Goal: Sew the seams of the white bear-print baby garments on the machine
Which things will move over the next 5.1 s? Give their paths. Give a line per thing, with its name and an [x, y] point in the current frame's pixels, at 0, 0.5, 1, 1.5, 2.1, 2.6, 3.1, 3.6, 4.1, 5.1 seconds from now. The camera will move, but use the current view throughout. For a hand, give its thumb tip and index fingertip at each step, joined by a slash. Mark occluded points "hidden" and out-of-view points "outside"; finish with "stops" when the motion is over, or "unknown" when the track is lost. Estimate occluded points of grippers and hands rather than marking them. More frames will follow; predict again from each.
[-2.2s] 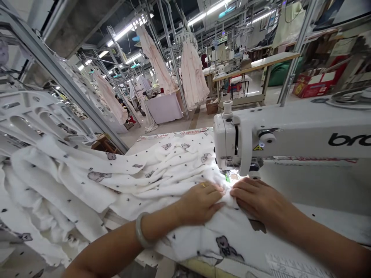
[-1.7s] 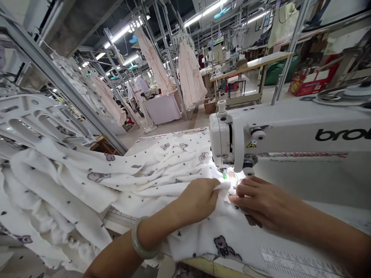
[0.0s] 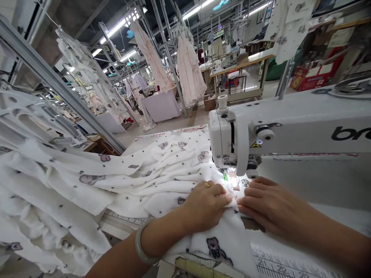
white bear-print garment: [179, 197] [177, 191] [179, 189] [178, 191] [178, 187] [176, 187] [176, 190] [177, 187] [172, 182] [173, 181]
left hand: [225, 204]/[230, 201] [224, 194]/[224, 194] [223, 180]/[220, 191] [223, 192]/[226, 192] [219, 189]/[225, 185] [208, 199]/[221, 184] [223, 213]/[229, 214] [225, 211]/[231, 210] [225, 199]/[228, 197] [229, 210]/[226, 209]
right hand: [241, 202]/[249, 214] [239, 198]/[228, 189] [241, 195]/[230, 195] [241, 195]/[234, 199] [239, 195]/[232, 188] [240, 225]/[232, 224] [246, 241]/[242, 248] [243, 239]/[244, 245] [236, 217]/[235, 221] [240, 213]/[236, 214]

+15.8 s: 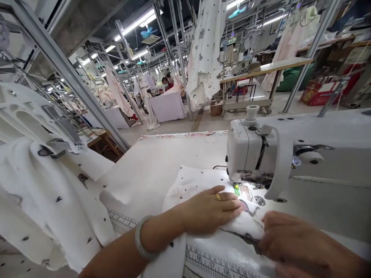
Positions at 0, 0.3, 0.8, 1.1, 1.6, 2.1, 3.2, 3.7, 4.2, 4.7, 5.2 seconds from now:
white bear-print garment piece with ruffle: [194, 189] [193, 187] [192, 184] [191, 185] [191, 181] [191, 186] [187, 179] [185, 178] [186, 223] [181, 210] [194, 217]
left hand: [228, 214]/[242, 213] [230, 215]/[243, 214] [228, 206]/[239, 202] [228, 205]/[238, 201] [220, 192]/[231, 199] [221, 209]/[242, 212] [218, 190]/[234, 193] [218, 190]/[235, 193] [193, 168]/[195, 161] [227, 215]/[231, 200] [227, 210]/[236, 204]

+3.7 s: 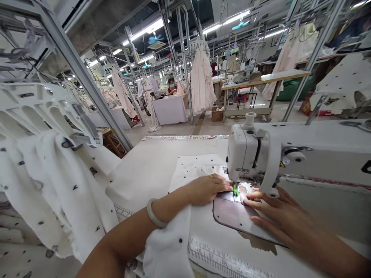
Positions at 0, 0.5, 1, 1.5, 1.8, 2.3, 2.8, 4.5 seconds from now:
white bear-print garment piece with ruffle: [187, 178] [186, 220] [183, 206] [194, 213] [195, 209] [198, 214] [199, 212] [155, 188]
left hand: [218, 190]/[234, 193] [195, 168]/[197, 162] [226, 212]/[230, 199] [225, 208]/[235, 203] [225, 205]/[235, 201] [226, 203]/[234, 207] [228, 202]/[234, 203] [162, 200]/[158, 205]
right hand: [252, 219]/[241, 204] [244, 224]/[233, 210] [242, 241]/[225, 218] [247, 220]/[232, 200] [250, 222]/[234, 204] [253, 218]/[236, 206] [251, 219]/[239, 199] unknown

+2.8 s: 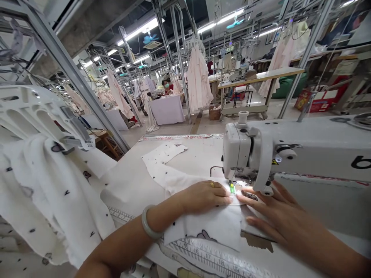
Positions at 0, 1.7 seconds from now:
white bear-print garment piece with ruffle: [196, 212] [152, 190]
left hand: [224, 201]/[230, 202] [159, 201]/[155, 206]

